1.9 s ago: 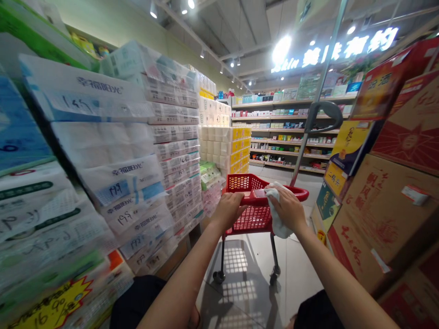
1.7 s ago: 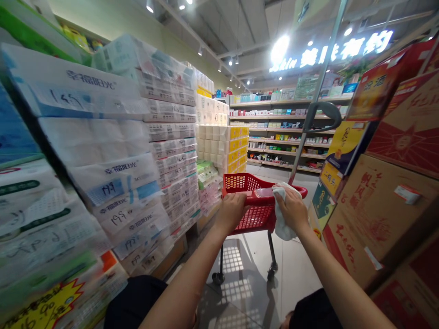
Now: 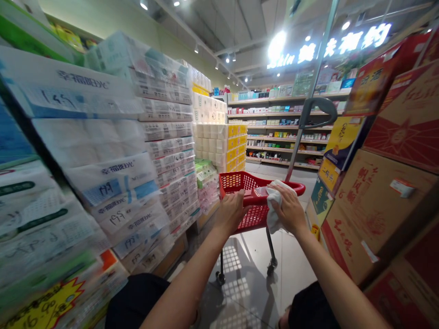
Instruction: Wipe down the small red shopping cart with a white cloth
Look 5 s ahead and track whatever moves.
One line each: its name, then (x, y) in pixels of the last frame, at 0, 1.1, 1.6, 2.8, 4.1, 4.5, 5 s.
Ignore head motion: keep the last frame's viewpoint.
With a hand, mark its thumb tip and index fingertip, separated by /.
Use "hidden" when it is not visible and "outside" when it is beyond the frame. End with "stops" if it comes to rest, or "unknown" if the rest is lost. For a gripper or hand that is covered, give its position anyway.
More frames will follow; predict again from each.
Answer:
small red shopping cart: (251, 201) (245, 203) (244, 205) (238, 203) (239, 207) (236, 206) (233, 205)
white cloth: (274, 207) (255, 210) (252, 207) (261, 219) (280, 225) (272, 224) (275, 218)
left hand: (251, 205)/(246, 193) (239, 211)/(238, 197) (238, 210)/(237, 204) (248, 219)/(249, 201) (258, 218)/(258, 205) (255, 219)/(252, 204) (252, 215)/(248, 204)
right hand: (273, 201)/(270, 186) (246, 206)/(246, 197) (244, 208)/(242, 198) (250, 203)/(255, 208) (274, 204)/(275, 201) (262, 212)/(264, 207) (273, 201)/(270, 195)

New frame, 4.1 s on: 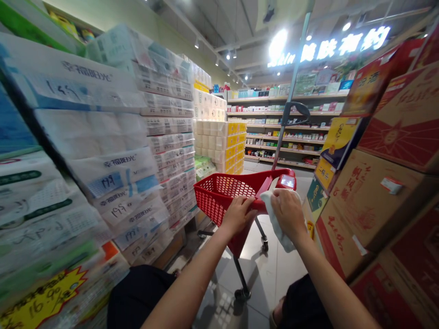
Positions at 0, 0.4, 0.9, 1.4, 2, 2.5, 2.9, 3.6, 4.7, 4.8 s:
small red shopping cart: (239, 201) (236, 200) (233, 199) (235, 199) (233, 201) (233, 204) (234, 210) stops
white cloth: (278, 218) (270, 216) (273, 212) (265, 209) (271, 212) (278, 210) (287, 215) (282, 205) (290, 199) (288, 200)
left hand: (257, 211)/(257, 199) (254, 212)/(251, 199) (251, 209)/(247, 198) (249, 208)/(247, 200) (254, 209)/(252, 200) (258, 216)/(258, 204) (258, 218)/(261, 208) (253, 217)/(255, 207) (240, 217)/(241, 209) (234, 216)/(234, 212)
right hand: (273, 198)/(273, 195) (261, 206)/(262, 201) (271, 196)/(268, 190) (254, 207)/(252, 201) (261, 200)/(263, 201) (268, 208)/(270, 205) (278, 204)/(285, 206) (276, 208)/(272, 203) (286, 205)/(283, 196) (282, 205)/(278, 197)

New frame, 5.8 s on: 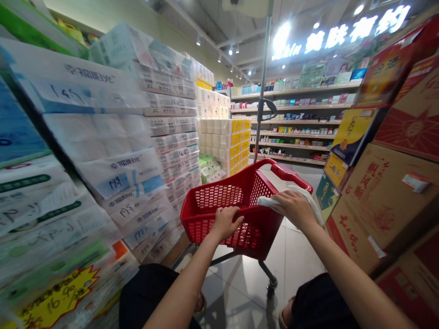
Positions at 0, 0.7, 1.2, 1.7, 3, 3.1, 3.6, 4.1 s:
small red shopping cart: (238, 212) (240, 210) (241, 211) (241, 210) (245, 207) stops
white cloth: (289, 201) (283, 202) (286, 198) (270, 204) (285, 203) (270, 208) (256, 212) (244, 217)
left hand: (242, 217)/(241, 211) (240, 222)/(238, 204) (243, 223)/(241, 203) (243, 226)/(245, 203) (249, 232)/(252, 206) (249, 232)/(252, 205) (233, 233)/(238, 209) (233, 239)/(234, 219)
right hand: (272, 205)/(273, 200) (278, 206)/(270, 198) (276, 207)/(270, 197) (270, 211)/(260, 201) (272, 205)/(270, 202) (260, 211)/(258, 208) (254, 214)/(250, 211) (246, 219)/(242, 214)

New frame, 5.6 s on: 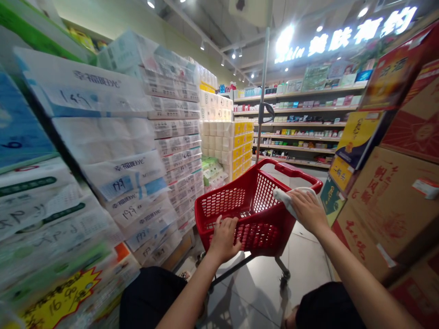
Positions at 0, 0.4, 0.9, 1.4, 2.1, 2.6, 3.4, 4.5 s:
white cloth: (292, 199) (275, 210) (264, 214) (292, 199) (254, 221) (282, 206) (273, 213) (257, 223)
left hand: (238, 240)/(240, 220) (238, 240)/(238, 221) (236, 241)/(237, 221) (238, 240)/(239, 221) (238, 242)/(240, 222) (239, 241)/(240, 221) (234, 239)/(239, 221) (223, 236)/(225, 229)
right hand: (291, 204)/(285, 196) (262, 218)/(258, 205) (268, 216)/(259, 206) (291, 205)/(286, 193) (260, 220)/(251, 215) (279, 212)/(268, 203) (263, 218)/(256, 212) (243, 232)/(235, 220)

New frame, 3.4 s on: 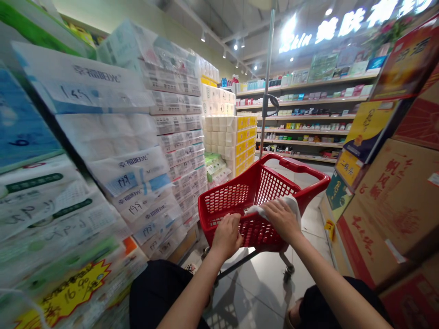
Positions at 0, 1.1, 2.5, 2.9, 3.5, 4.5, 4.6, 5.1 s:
white cloth: (278, 208) (261, 218) (257, 224) (274, 210) (257, 226) (264, 226) (265, 227) (262, 241)
left hand: (238, 234)/(243, 217) (227, 230)/(229, 224) (234, 240)/(242, 222) (239, 240)/(244, 226) (239, 247)/(244, 225) (234, 234)/(233, 231) (232, 233)/(231, 231) (236, 240)/(240, 236)
right hand: (267, 213)/(260, 207) (247, 227)/(238, 215) (242, 237)/(236, 230) (269, 217)/(263, 211) (241, 243)/(235, 234) (266, 241)/(259, 232) (267, 241)/(260, 233) (244, 235)/(244, 239)

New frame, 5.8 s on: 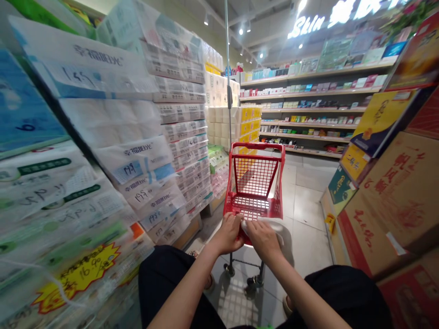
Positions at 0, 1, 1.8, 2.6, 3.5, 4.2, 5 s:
white cloth: (269, 233) (262, 231) (253, 239) (256, 238) (233, 210) (247, 239) (247, 234)
left hand: (241, 239)/(246, 223) (248, 240)/(251, 220) (255, 234)/(259, 229) (264, 239)/(268, 233) (241, 202)/(243, 197) (248, 235)/(251, 229) (261, 237)/(266, 221)
right hand: (249, 228)/(249, 228) (254, 234)/(249, 222) (276, 232)/(274, 214) (277, 232)/(274, 235) (277, 235)/(278, 240) (273, 235)/(272, 234) (263, 232)/(262, 214)

